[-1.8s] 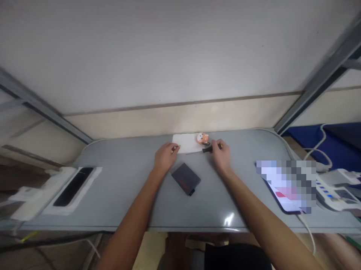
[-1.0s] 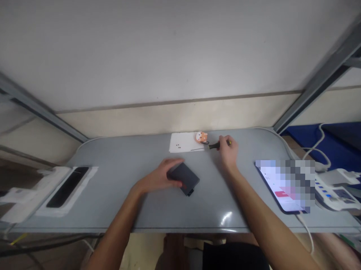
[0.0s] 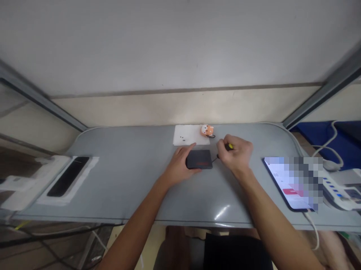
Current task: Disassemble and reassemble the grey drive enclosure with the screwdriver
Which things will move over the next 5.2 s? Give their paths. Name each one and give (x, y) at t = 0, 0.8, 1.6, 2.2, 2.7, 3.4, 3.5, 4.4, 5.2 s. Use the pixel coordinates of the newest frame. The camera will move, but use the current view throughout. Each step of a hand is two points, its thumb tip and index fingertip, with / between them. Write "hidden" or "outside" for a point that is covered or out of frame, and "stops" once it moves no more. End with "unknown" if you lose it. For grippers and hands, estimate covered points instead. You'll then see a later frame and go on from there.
black and yellow screwdriver: (222, 152) (214, 153) (220, 149) (212, 145) (206, 135) stops
grey enclosure cover with red lettering: (199, 159) (208, 159) (218, 156) stops
grey enclosure base: (199, 160) (190, 161) (192, 160) stops
green circuit board: hidden (191, 156) (197, 159) stops
left hand: (200, 170)/(196, 143) (184, 160)/(187, 145) (191, 162)/(195, 154) (195, 166)/(198, 159) (195, 166)/(197, 160) (196, 166)/(199, 160) (196, 166)/(198, 160) (195, 166)/(198, 159) (195, 166)/(197, 157)
right hand: (223, 142)/(226, 151) (212, 146)/(214, 156) (222, 139)/(226, 149) (205, 138)/(209, 136) (213, 120)/(204, 124) (215, 122)/(212, 130) (216, 121)/(210, 130) (218, 121)/(206, 131) (217, 122)/(204, 134)

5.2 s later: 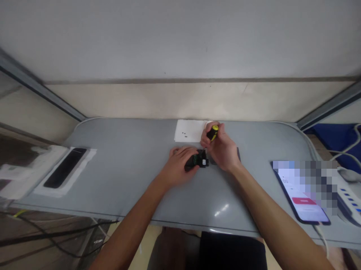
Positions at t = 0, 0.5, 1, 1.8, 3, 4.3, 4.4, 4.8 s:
black and yellow screwdriver: (212, 136) (211, 136) (211, 137) (215, 134) (215, 137) (201, 143) stops
left hand: (196, 166)/(199, 156) (196, 166)/(199, 156) (196, 166)/(199, 157) (198, 165)/(200, 158) (179, 144)/(187, 146) (182, 151)/(187, 152) stops
right hand: (226, 120)/(210, 133) (221, 122)/(208, 133) (221, 122)/(209, 134) (226, 120)/(215, 131) (228, 120)/(223, 132) (213, 123)/(209, 138) (212, 124)/(209, 138) (210, 124)/(207, 137)

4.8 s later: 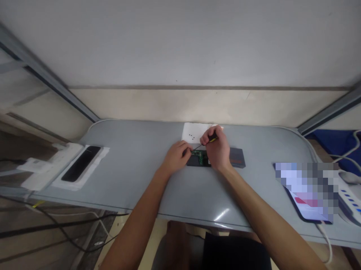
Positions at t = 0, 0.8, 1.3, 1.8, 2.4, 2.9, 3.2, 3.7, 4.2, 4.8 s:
black and yellow screwdriver: (208, 141) (208, 141) (209, 140) (210, 140) (209, 141) (209, 140) (209, 140) (209, 141) (213, 139) (236, 133)
left hand: (189, 150)/(193, 152) (189, 150)/(192, 152) (189, 150)/(192, 152) (189, 150)/(192, 152) (188, 150)/(193, 152) (189, 149)/(193, 151) (189, 149)/(192, 151) (189, 150)/(192, 152) (193, 150)/(194, 150) (203, 136)/(202, 138)
right hand: (217, 125)/(214, 137) (218, 124)/(214, 136) (219, 124)/(214, 136) (220, 123)/(215, 136) (219, 125)/(214, 136) (218, 125)/(212, 137) (217, 126)/(212, 137) (218, 125)/(212, 137) (223, 124)/(218, 136) (252, 121)/(246, 129)

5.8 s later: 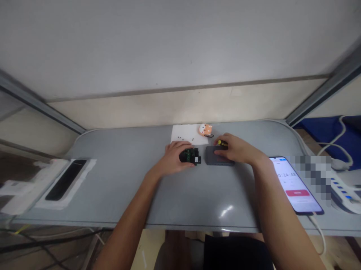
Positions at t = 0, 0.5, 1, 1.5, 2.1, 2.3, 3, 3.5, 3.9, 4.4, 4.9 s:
black and yellow screwdriver: (222, 143) (214, 143) (212, 143) (216, 142) (215, 142) (215, 142) (217, 142) (216, 143) (205, 175) (261, 214) (272, 227)
grey enclosure cover with red lettering: (219, 155) (212, 155) (209, 154) (210, 155) (210, 155) (210, 155) (209, 154) (209, 155) (207, 158) stops
green circuit board: (191, 155) (197, 178) stops
left hand: (195, 165)/(196, 149) (199, 193)/(201, 171) (174, 155)/(175, 151) (172, 154)/(174, 147) (168, 153)/(172, 148) (168, 153)/(173, 150) (168, 154)/(174, 150) (169, 155)/(175, 152) (169, 154)/(174, 149) stops
right hand: (218, 152)/(215, 149) (209, 152)/(207, 147) (208, 149)/(206, 145) (211, 149)/(210, 144) (210, 149)/(209, 146) (210, 148)/(209, 146) (211, 148)/(211, 146) (211, 149)/(212, 147) (198, 171)/(197, 170) (283, 203)/(267, 195) (294, 226)/(268, 207)

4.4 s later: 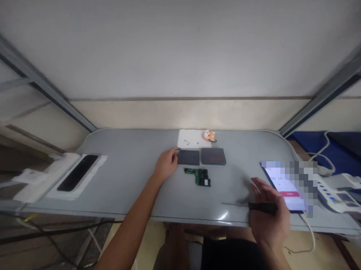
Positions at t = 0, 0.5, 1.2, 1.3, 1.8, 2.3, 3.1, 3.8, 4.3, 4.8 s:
black and yellow screwdriver: (258, 207) (268, 221) (235, 182) (217, 182) (209, 158) (212, 155) (207, 159) (224, 138) (215, 141) (223, 139)
green circuit board: (199, 176) (199, 176) (199, 176) (198, 176) (196, 155) (198, 157) (193, 158) (196, 158) (195, 160) (196, 161)
left hand: (175, 155)/(180, 149) (175, 155)/(180, 149) (175, 155)/(180, 149) (175, 154)/(180, 149) (176, 155)/(181, 149) (177, 155)/(181, 150) (178, 156)/(182, 151) (201, 165)/(202, 149) (198, 166)/(197, 150) (200, 168)/(200, 153)
right hand: (277, 197)/(263, 191) (287, 219)/(265, 204) (219, 182)/(216, 179) (209, 187)/(206, 175) (203, 163)/(199, 154) (205, 162)/(204, 156) (200, 163)/(197, 157) (230, 127)/(223, 137) (213, 135)/(212, 141) (230, 127)/(222, 137)

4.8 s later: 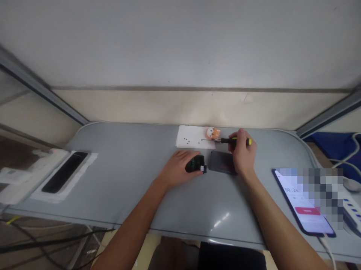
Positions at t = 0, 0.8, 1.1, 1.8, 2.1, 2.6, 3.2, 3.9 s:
black and yellow screwdriver: (230, 141) (224, 146) (222, 147) (222, 145) (223, 148) (219, 150) (218, 150) (207, 146)
left hand: (201, 172)/(201, 155) (192, 157)/(193, 153) (192, 156)/(192, 157) (194, 157)/(193, 159) (201, 166)/(198, 154) (201, 174)/(203, 158) (201, 174)/(203, 161) (201, 173)/(200, 163)
right hand: (241, 128)/(229, 138) (231, 130)/(221, 144) (226, 131)/(219, 145) (224, 133)/(223, 140) (224, 139)/(223, 142) (215, 144)/(218, 145) (212, 144)/(215, 145) (198, 142)/(200, 146)

